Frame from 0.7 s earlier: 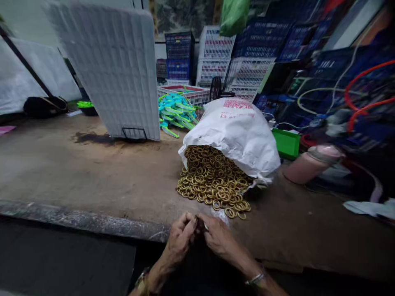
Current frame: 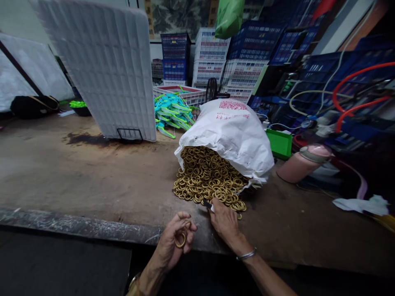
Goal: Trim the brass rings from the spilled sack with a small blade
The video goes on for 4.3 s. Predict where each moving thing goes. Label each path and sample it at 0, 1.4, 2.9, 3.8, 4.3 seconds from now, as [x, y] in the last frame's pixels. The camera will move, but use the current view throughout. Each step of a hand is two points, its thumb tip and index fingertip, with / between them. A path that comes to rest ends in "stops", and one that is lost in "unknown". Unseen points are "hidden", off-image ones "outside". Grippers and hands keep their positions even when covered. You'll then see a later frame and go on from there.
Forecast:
small blade with white handle: [209, 206] [205, 214] [210, 208] [204, 219] [214, 206]
left hand: [187, 220]/[188, 218] [193, 216]/[193, 229] [187, 217]/[189, 213] [190, 215]/[190, 215] [202, 210]/[202, 210]
right hand: [214, 207]/[212, 207] [195, 212]/[197, 219] [212, 211]/[213, 208] [209, 223]/[204, 219] [202, 210]/[204, 216]

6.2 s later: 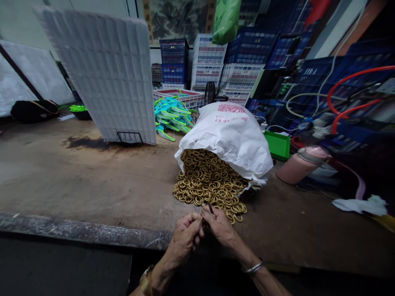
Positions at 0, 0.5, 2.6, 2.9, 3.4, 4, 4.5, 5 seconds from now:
small blade with white handle: [212, 210] [213, 209] [213, 209] [214, 211] [210, 210] [209, 211] [209, 215] [205, 222]
left hand: [202, 217]/[201, 229] [202, 217]/[202, 225] [194, 216]/[194, 211] [197, 219]/[201, 218] [198, 223]/[202, 227] [200, 220]/[199, 229] [199, 220]/[197, 232] [195, 216]/[194, 227]
right hand: [201, 210]/[204, 221] [204, 205]/[200, 215] [200, 216]/[203, 217] [203, 222]/[203, 219] [199, 212]/[201, 219] [198, 211]/[201, 223] [199, 214]/[203, 222] [205, 224]/[199, 225]

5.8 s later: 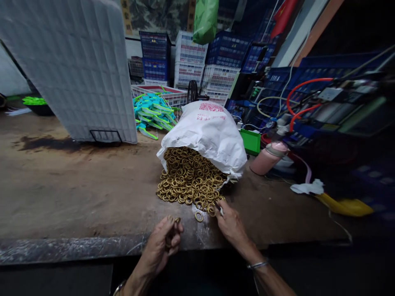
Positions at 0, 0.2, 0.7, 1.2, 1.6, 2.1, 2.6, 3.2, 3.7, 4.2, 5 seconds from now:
small blade with white handle: [220, 209] [218, 213] [214, 212] [205, 214] [211, 214] [214, 217] [206, 229] [211, 218] [208, 211] [215, 216] [200, 217]
brass ring: hidden hidden hidden [196, 219] [203, 215] [205, 222] [201, 221] [200, 267] hidden hidden hidden
brass ring: hidden hidden hidden hidden hidden hidden hidden hidden hidden [204, 208] [190, 225]
left hand: [176, 218]/[179, 227] [178, 215]/[182, 221] [192, 220]/[188, 225] [200, 220]/[196, 229] [208, 220]/[204, 230] [207, 219]/[204, 229] [202, 220]/[200, 231] [198, 261]/[193, 274] unknown
right hand: [216, 209]/[213, 208] [215, 212]/[215, 210] [213, 214]/[210, 211] [199, 215]/[199, 220] [203, 212]/[204, 222] [206, 214]/[208, 226] [208, 233]/[198, 227] [216, 221]/[209, 214] [215, 212]/[210, 211] [207, 214]/[207, 219] [191, 219]/[194, 228]

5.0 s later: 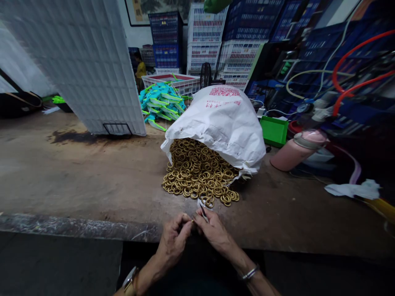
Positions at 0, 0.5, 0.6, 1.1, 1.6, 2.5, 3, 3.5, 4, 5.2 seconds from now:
small blade with white handle: [204, 213] [202, 222] [199, 224] [202, 218] [210, 202] [206, 208] [204, 209] [198, 223] [210, 210] [200, 207]
brass ring: [192, 220] [192, 218] [191, 218] [196, 232] hidden hidden hidden hidden hidden hidden
brass ring: hidden hidden hidden hidden hidden [191, 217] [192, 218] [190, 217] [183, 223] hidden
left hand: [193, 222]/[192, 231] [192, 218]/[191, 228] [192, 218]/[190, 228] [193, 230]/[194, 241] [184, 216]/[188, 221] [187, 219]/[192, 220] [190, 217]/[190, 228] [190, 218]/[188, 229] [182, 220]/[187, 228] [186, 213]/[187, 220]
right hand: [194, 214]/[197, 223] [201, 224]/[195, 226] [202, 229]/[193, 226] [209, 225]/[200, 218] [215, 205]/[211, 202] [193, 210]/[194, 218] [195, 212]/[194, 220] [202, 230]/[192, 223] [212, 212]/[211, 208] [189, 209]/[192, 218]

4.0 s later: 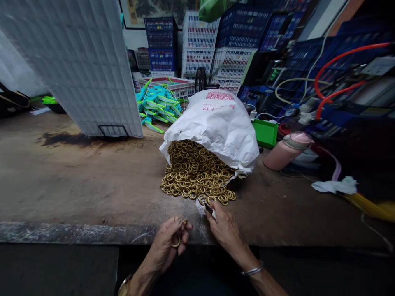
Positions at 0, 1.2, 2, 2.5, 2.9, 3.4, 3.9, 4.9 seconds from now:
small blade with white handle: [209, 210] [199, 207] [200, 210] [194, 225] [210, 205] [205, 200] [202, 212] [195, 220]
brass ring: hidden hidden hidden hidden hidden [200, 201] [189, 211] [188, 214]
left hand: [182, 220]/[187, 227] [187, 213]/[187, 220] [188, 219]/[189, 228] [187, 220]/[187, 229] [186, 220]/[189, 229] [181, 214]/[182, 224] [190, 210]/[189, 219] [188, 215]/[185, 226]
right hand: [211, 211]/[209, 208] [189, 209]/[191, 218] [191, 212]/[191, 219] [199, 229]/[190, 224] [212, 209]/[207, 203] [209, 202]/[205, 198] [193, 210]/[193, 213] [201, 227]/[190, 219]

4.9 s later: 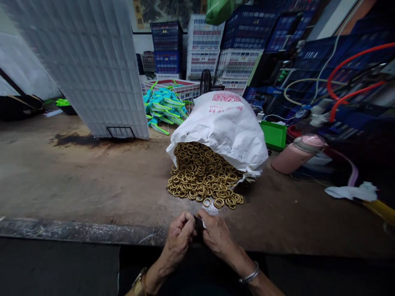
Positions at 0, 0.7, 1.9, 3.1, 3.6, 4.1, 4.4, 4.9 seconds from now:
small blade with white handle: [202, 224] [208, 202] [205, 216] [215, 209] [216, 205] [207, 207] [205, 209] [202, 216]
handful of brass rings: hidden [184, 238] hidden [185, 243] [182, 236] [178, 221] stops
left hand: [195, 218]/[192, 229] [188, 217]/[192, 220] [191, 217]/[191, 225] [191, 223]/[192, 233] [185, 217]/[188, 223] [190, 213]/[189, 212] [190, 211]/[188, 221] [192, 214]/[189, 225]
right hand: [208, 230]/[197, 221] [209, 204]/[209, 200] [199, 216]/[197, 220] [219, 213]/[213, 206] [216, 206]/[215, 204] [195, 209]/[198, 213] [192, 212]/[196, 216] [191, 214]/[192, 218]

